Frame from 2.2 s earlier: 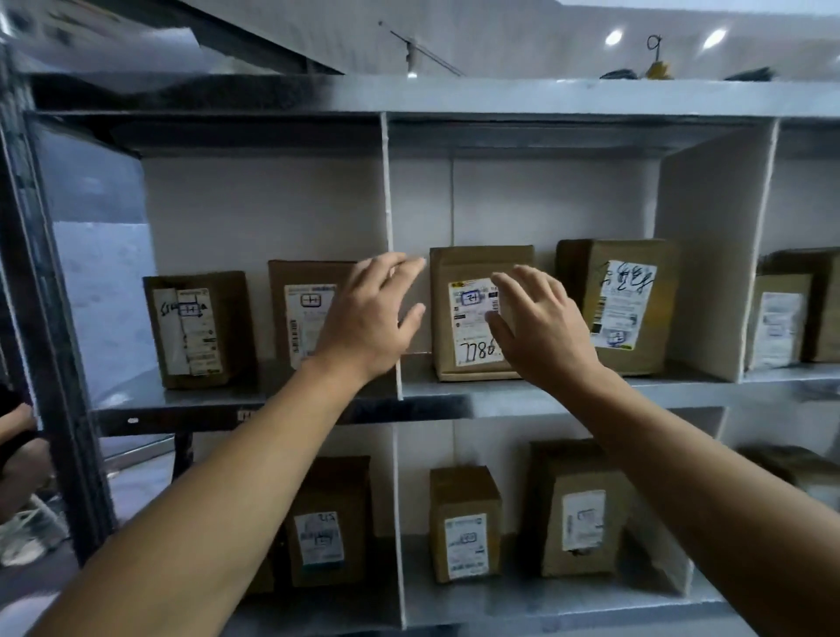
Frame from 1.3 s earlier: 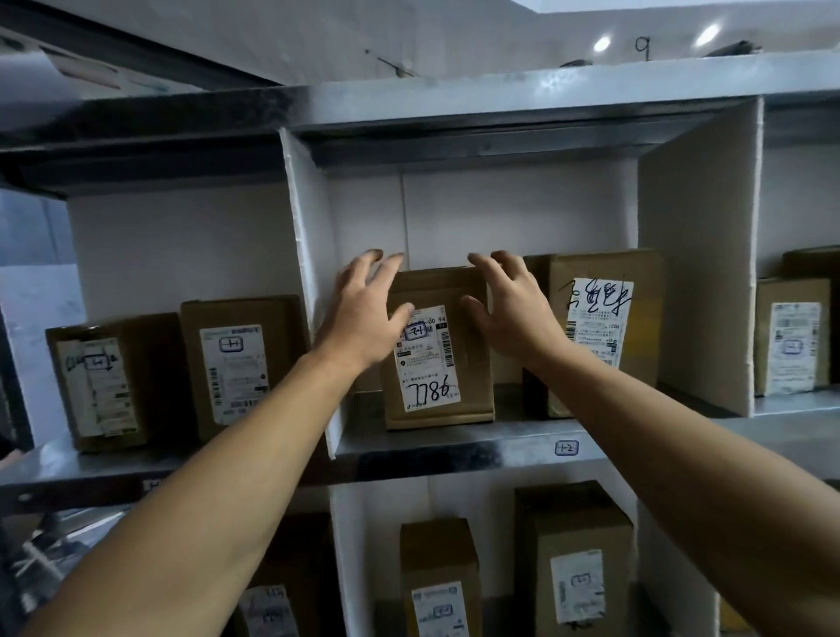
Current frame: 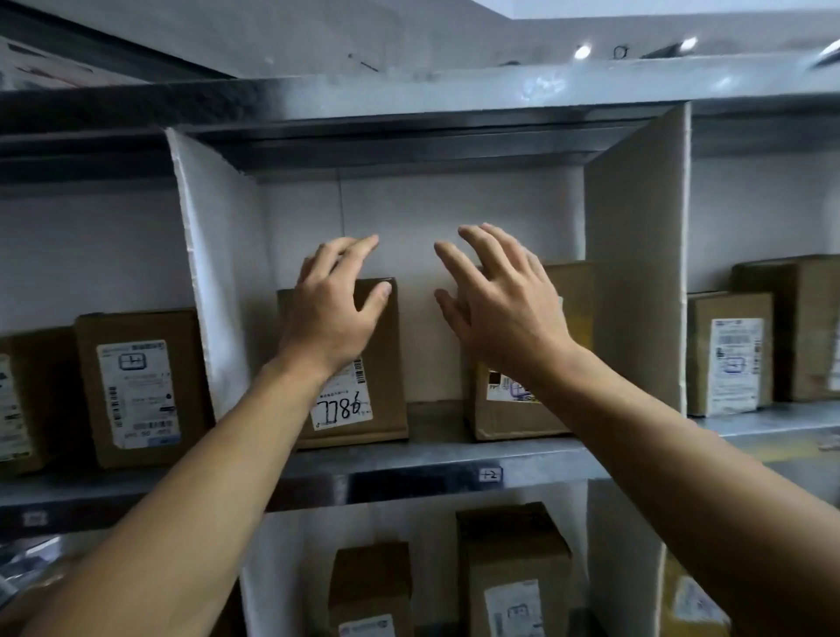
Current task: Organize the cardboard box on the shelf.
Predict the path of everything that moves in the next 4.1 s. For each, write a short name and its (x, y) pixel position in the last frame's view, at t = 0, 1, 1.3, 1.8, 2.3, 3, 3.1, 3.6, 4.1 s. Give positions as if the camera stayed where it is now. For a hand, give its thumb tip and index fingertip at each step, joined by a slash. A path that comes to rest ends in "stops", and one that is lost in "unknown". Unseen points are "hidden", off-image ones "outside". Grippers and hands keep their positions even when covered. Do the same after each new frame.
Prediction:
tall brown box with yellowish tape and black handwriting on its label: (532, 352) (540, 348) (544, 347) (550, 346) stops
left hand: (384, 280)/(368, 234) (523, 300)/(511, 253) (529, 299)/(518, 252) (529, 308)/(517, 256) (634, 403)/(615, 340) (784, 334)/(761, 282) (768, 325)/(745, 275) (719, 331)/(700, 287) (707, 333)/(687, 288)
right hand: (444, 288)/(450, 243) (568, 301)/(576, 254) (578, 309)/(580, 254) (594, 307)/(598, 256) (745, 410)/(737, 356) outside/(827, 289) (813, 334)/(799, 282) (753, 325)/(738, 287) (742, 330)/(731, 287)

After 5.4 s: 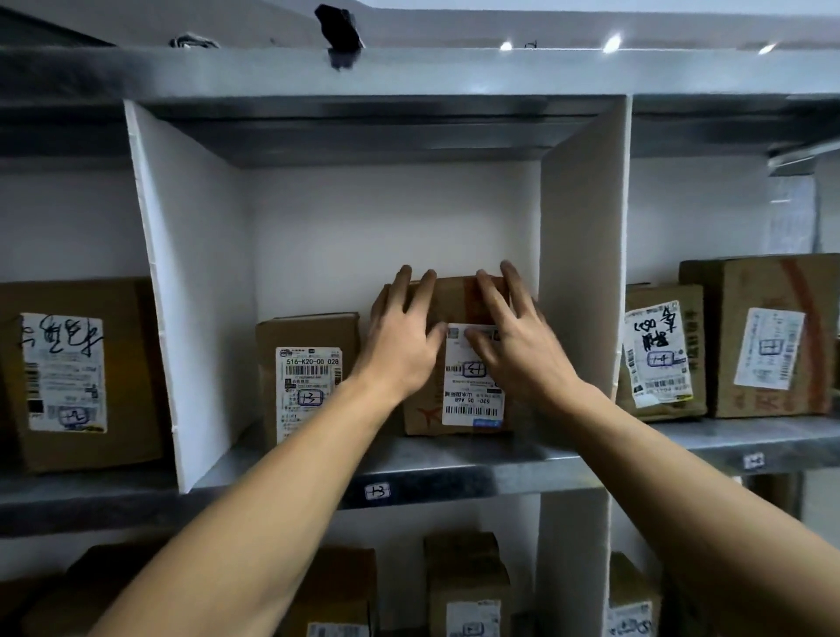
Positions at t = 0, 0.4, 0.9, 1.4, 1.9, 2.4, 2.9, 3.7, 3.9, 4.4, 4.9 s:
left hand: (445, 317)/(429, 265) (448, 327)/(427, 269) (451, 326)/(426, 277) (445, 319)/(425, 277) (448, 318)/(423, 274) (501, 366)/(481, 313) (704, 367)/(678, 306) (742, 324)/(727, 277) (728, 330)/(707, 285) (680, 328)/(652, 282) (659, 325)/(630, 275)
right hand: (468, 326)/(482, 267) (483, 333)/(499, 272) (492, 324)/(510, 268) (493, 317)/(504, 270) (500, 321)/(512, 271) (595, 383)/(596, 338) (768, 371)/(775, 321) (713, 308)/(704, 271) (709, 309)/(702, 271) (689, 317)/(685, 275) (699, 325)/(695, 282)

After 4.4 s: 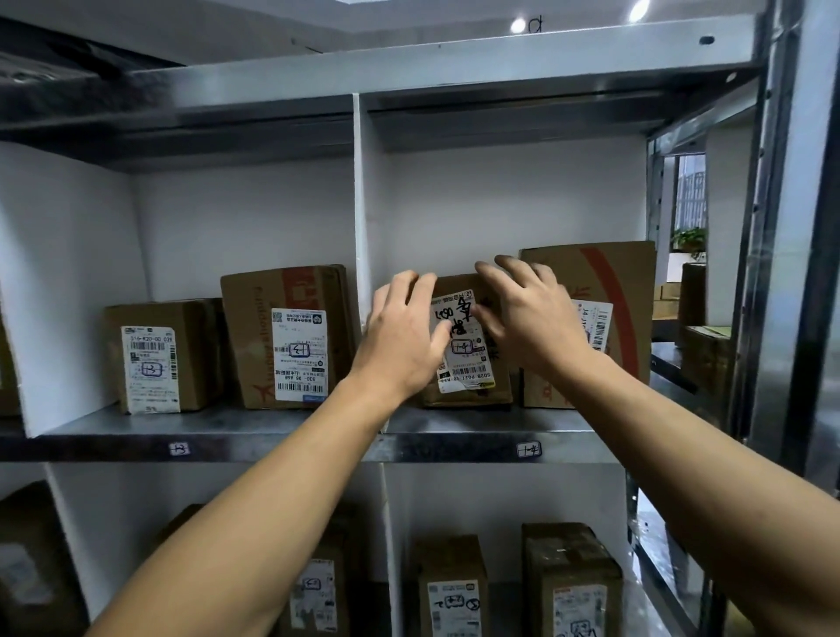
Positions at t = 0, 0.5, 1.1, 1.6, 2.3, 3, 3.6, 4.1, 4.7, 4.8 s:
left hand: (447, 316)/(429, 271) (454, 313)/(433, 265) (454, 314)/(431, 271) (453, 303)/(431, 260) (588, 271)/(576, 222) (589, 279)/(571, 231) (457, 373)/(444, 317) outside outside outside
right hand: (474, 306)/(483, 265) (490, 314)/(498, 271) (487, 313)/(497, 264) (492, 302)/(505, 255) (625, 270)/(641, 226) (621, 279)/(634, 237) (530, 377)/(542, 333) outside/(107, 635) outside outside

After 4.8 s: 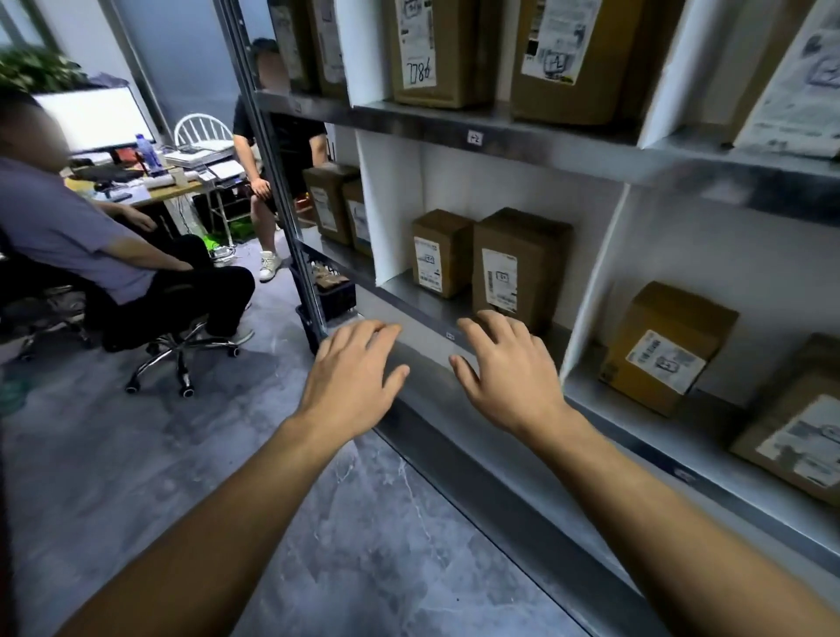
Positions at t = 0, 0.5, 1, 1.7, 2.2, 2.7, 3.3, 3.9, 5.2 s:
left hand: (403, 363)/(395, 321) (319, 302)/(314, 277) (278, 241)/(280, 222) (301, 187)/(303, 173) (319, 182)/(324, 171) (317, 188)/(320, 174) (325, 183)/(332, 169) (338, 188)/(346, 172) (311, 184)/(317, 173)
right hand: (453, 355)/(464, 322) (355, 297)/(364, 277) (300, 239)/(314, 227) (315, 183)/(328, 174) (328, 180)/(339, 171) (326, 185)/(338, 184) (342, 185)/(359, 181) (362, 197)/(377, 187) (324, 187)/(335, 177)

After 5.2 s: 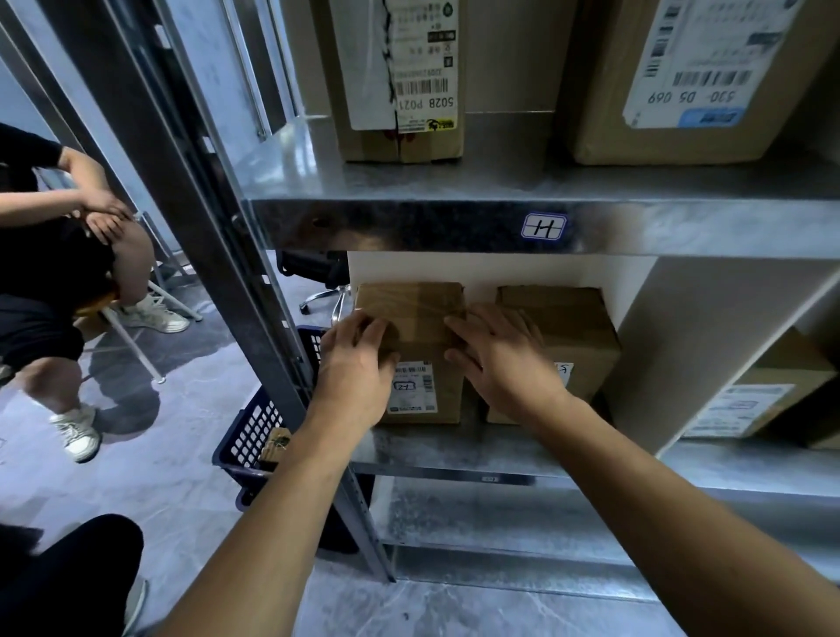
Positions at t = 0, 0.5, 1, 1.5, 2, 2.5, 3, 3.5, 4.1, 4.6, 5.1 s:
left hand: (392, 358)/(379, 324) (539, 359)/(534, 313) (546, 346)/(534, 310) (553, 348)/(539, 312) (554, 401)/(554, 360) (739, 512)/(736, 457) outside (805, 398)/(777, 351) (753, 385)/(735, 348) (750, 379)/(731, 350) (744, 380)/(726, 350)
right hand: (454, 357)/(455, 325) (584, 358)/(591, 320) (591, 354)/(591, 323) (600, 350)/(601, 324) (631, 410)/(631, 384) (819, 526)/(831, 489) outside outside/(839, 381) (801, 379)/(799, 349) (806, 381)/(798, 355) (785, 380)/(784, 347)

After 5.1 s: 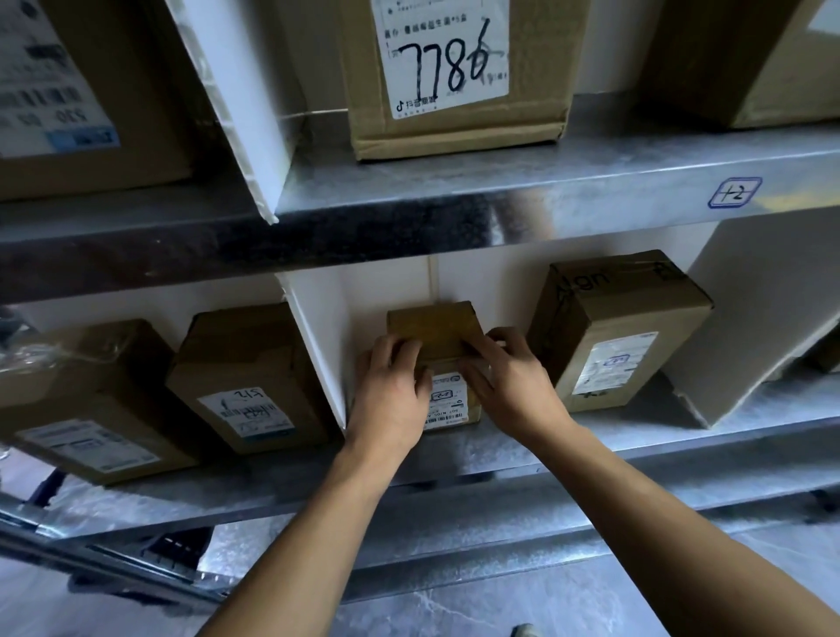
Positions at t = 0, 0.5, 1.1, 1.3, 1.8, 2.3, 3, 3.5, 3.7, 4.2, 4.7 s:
brown box with black lettering on its taped top: (619, 331) (619, 331) (607, 345) (603, 342) (619, 332) (626, 329) (636, 332) stops
left hand: (426, 374)/(412, 346) (519, 341)/(510, 299) (646, 359)/(625, 316) (633, 350)/(613, 308) (625, 336)/(612, 298) (623, 331)/(606, 295) (728, 420)/(711, 366) outside outside (828, 318)/(799, 278) (793, 313)/(769, 291)
right hand: (463, 366)/(468, 334) (579, 347)/(583, 322) (685, 328)/(681, 289) (677, 327)/(675, 286) (700, 313)/(695, 281) (696, 315)/(692, 283) (812, 425)/(809, 385) outside outside outside outside/(824, 291)

